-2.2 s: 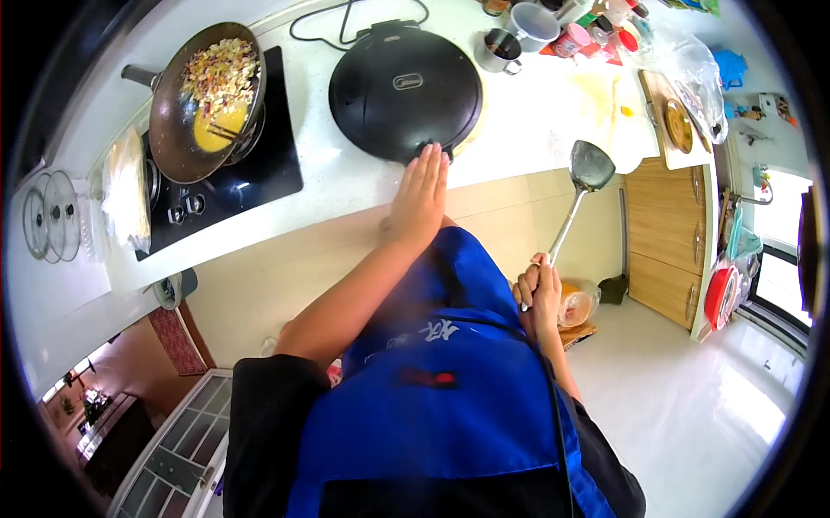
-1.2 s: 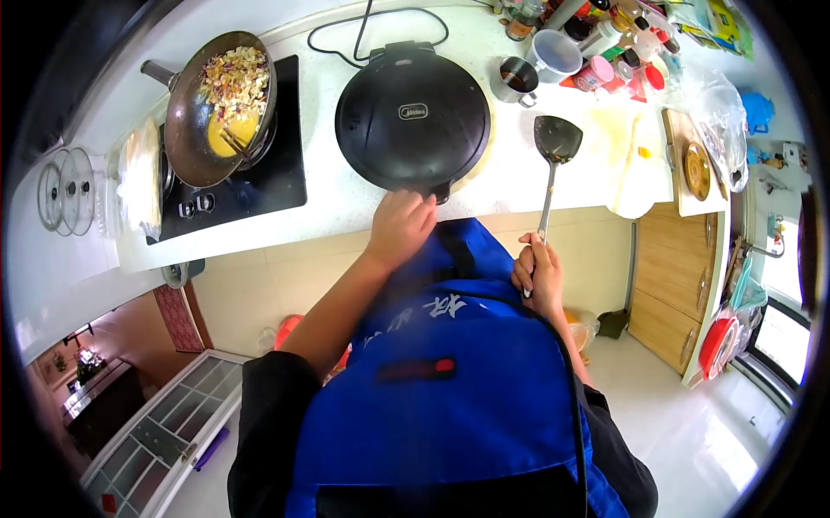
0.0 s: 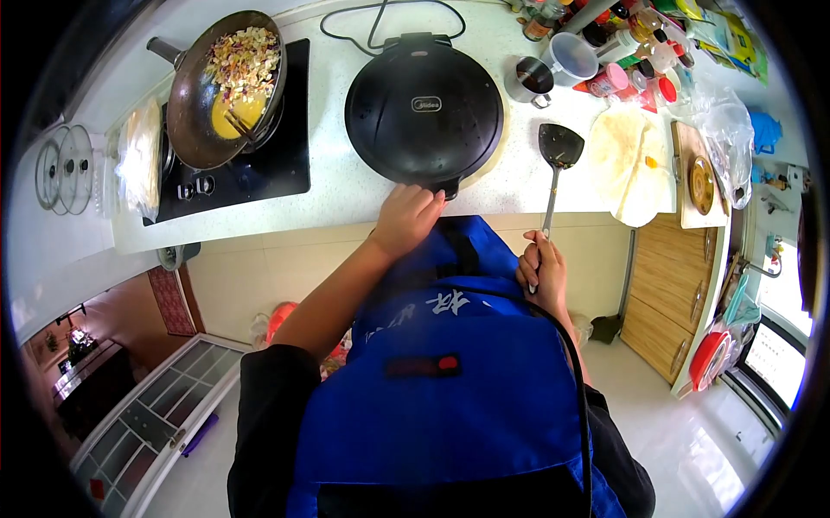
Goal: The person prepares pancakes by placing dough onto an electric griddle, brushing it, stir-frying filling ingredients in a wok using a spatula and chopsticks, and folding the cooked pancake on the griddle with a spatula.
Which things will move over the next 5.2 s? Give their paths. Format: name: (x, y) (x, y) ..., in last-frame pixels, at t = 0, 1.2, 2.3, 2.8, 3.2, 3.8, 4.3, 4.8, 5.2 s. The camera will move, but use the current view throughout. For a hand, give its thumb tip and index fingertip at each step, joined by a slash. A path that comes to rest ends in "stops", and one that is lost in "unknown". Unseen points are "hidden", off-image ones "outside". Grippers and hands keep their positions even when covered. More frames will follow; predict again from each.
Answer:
metal spatula: (555, 180) (551, 183) hidden hidden hidden (386, 85) (405, 115) (418, 117) (420, 99)

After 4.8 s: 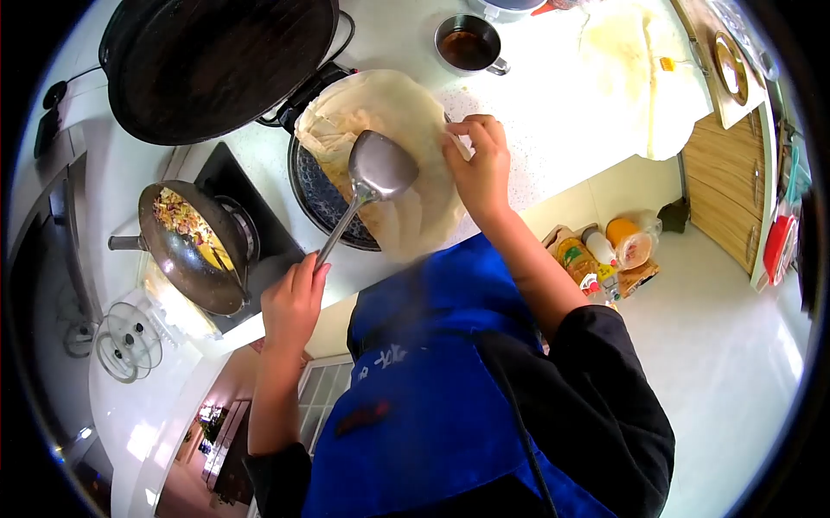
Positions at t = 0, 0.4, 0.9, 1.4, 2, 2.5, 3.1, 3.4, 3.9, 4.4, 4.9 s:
metal spatula: (358, 201) (345, 188) (330, 182) (325, 192) (330, 188) (329, 181) (344, 212) (340, 222) (321, 251) (333, 235) (273, 269)
thin filled pancake: (389, 158) (385, 163) (383, 165) (381, 167) (378, 168) (372, 170) (365, 178) (361, 182) (370, 174) (337, 196) (335, 172)
left hand: (325, 269)/(315, 251) (303, 260)/(305, 226) (275, 249)/(285, 212) (277, 259)/(284, 225) (280, 253)/(289, 216) (277, 244)/(293, 203) (287, 279)/(306, 235) (287, 288)/(307, 243) (288, 316)/(286, 286) (309, 289)/(308, 262) (279, 323)/(265, 304)
right hand: (450, 139)/(452, 132) (450, 131)/(456, 131) (446, 134)/(453, 134) (445, 134)/(450, 133) (439, 135)/(444, 136) (434, 142)/(436, 139) (428, 149)/(428, 146) (425, 151)/(425, 150) (414, 157)/(414, 156) (365, 196)/(362, 197) (348, 218)/(347, 216)

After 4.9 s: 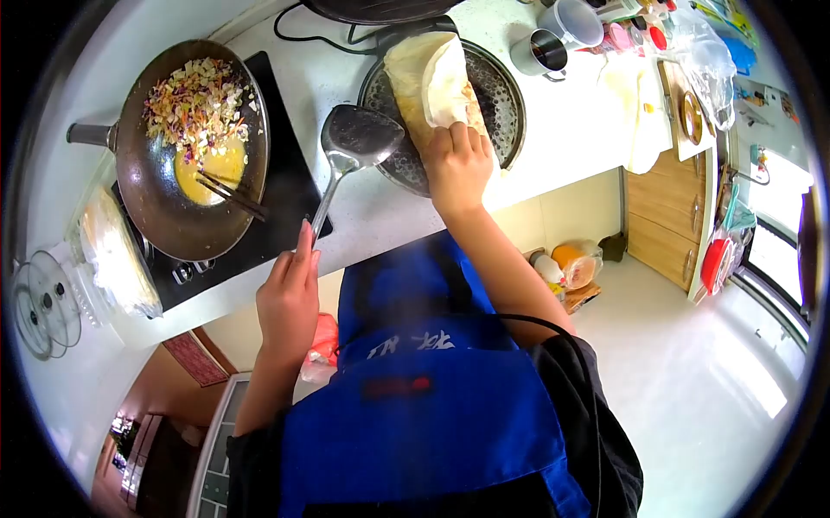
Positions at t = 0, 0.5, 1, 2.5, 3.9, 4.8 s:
metal spatula: (336, 176) (418, 136) (421, 140) (461, 192) (461, 172) (459, 173)
black round electric griddle lid: (376, 6) (376, 6) (376, 6) (376, 6) outside (573, 108)
thin filled pancake: (436, 98) (454, 119) (454, 130) (451, 120) (439, 115) (439, 115)
left hand: (314, 258)/(308, 222) (363, 200)/(377, 163) (371, 206)/(382, 169) (433, 70)/(409, 66) unknown
right hand: (437, 145)/(440, 141) (427, 152)/(428, 153) (380, 210)/(359, 218) (475, 238)/(473, 269) (476, 218)/(469, 245) (477, 220)/(470, 243)

